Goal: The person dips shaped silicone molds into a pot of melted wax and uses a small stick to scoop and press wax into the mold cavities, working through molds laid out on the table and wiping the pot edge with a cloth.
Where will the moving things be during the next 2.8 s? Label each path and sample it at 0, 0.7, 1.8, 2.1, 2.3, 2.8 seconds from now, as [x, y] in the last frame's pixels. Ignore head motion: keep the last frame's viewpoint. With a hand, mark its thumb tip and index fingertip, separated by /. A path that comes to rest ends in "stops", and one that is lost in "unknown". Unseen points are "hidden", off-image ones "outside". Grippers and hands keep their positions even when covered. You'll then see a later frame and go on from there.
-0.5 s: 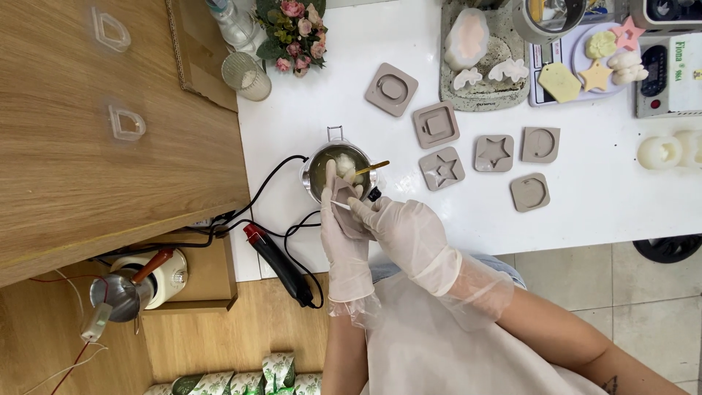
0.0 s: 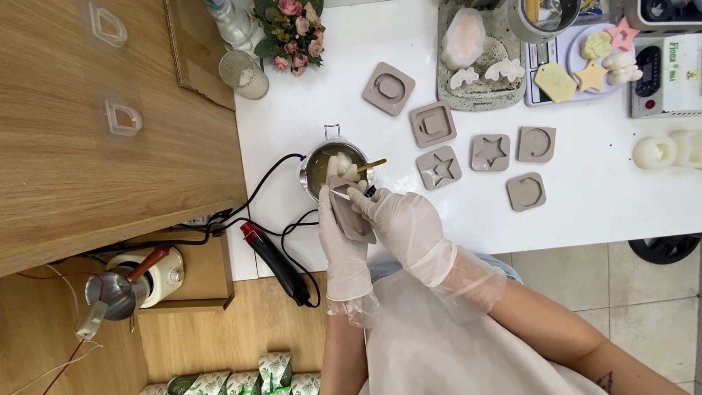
rectangular taupe silicone mold: [351, 212] [345, 213] [345, 225] [347, 213] [350, 210] [355, 208]
small white scraper stick: [341, 195] [343, 196] [349, 189] [363, 195] stops
left hand: [322, 187]/[333, 162] [312, 183]/[343, 160] [331, 184]/[353, 186] [308, 173]/[328, 185] [310, 177]/[326, 182] [322, 174]/[337, 186]
right hand: [376, 210]/[350, 184] [377, 209]/[351, 183] [392, 199]/[358, 175] [391, 208]/[372, 183] [379, 221]/[374, 207] [379, 215]/[373, 203]

